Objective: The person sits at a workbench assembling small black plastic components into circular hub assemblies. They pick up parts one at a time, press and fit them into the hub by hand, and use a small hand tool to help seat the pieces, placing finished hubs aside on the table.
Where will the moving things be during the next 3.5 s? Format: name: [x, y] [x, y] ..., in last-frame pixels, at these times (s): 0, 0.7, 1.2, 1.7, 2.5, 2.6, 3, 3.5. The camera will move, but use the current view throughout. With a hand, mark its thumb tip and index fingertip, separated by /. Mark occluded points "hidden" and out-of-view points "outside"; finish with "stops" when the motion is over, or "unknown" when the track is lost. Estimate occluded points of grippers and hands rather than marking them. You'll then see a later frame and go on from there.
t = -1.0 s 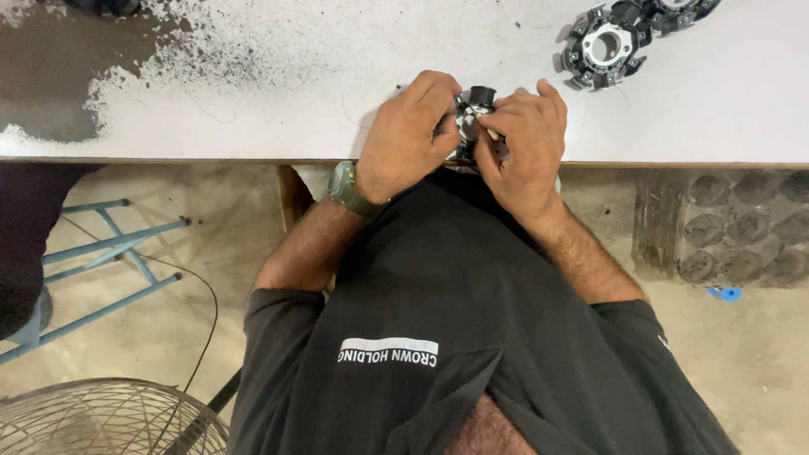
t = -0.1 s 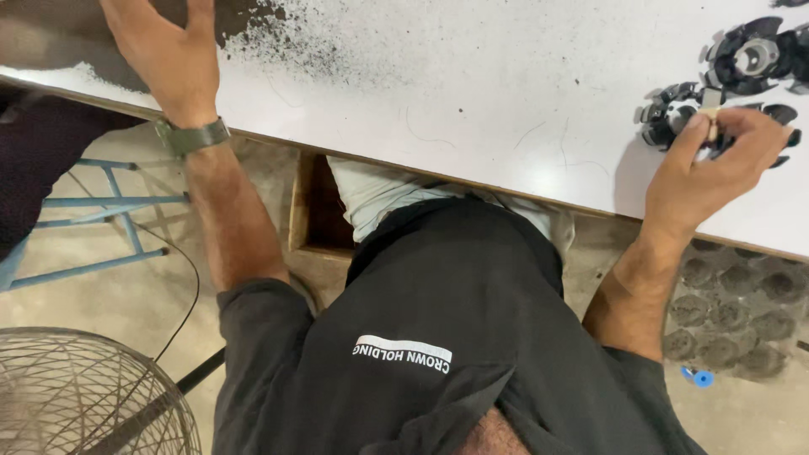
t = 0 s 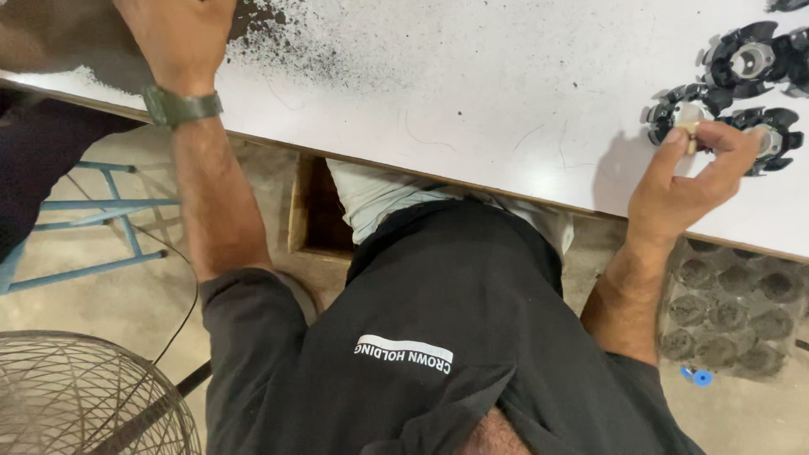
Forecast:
black circular hub with metal center: hidden [389, 75] [451, 112] [496, 162] stops
small blade tool with cream handle: [689, 128] [612, 152] [603, 158] [560, 167] [522, 169] [521, 174] stops
right hand: [681, 138]/[695, 131] [611, 157]/[626, 155] [599, 163]/[617, 160] [559, 174]/[576, 167] [518, 173]/[530, 164] [516, 178]/[528, 169] [513, 179]/[520, 172] [512, 177]/[519, 169]

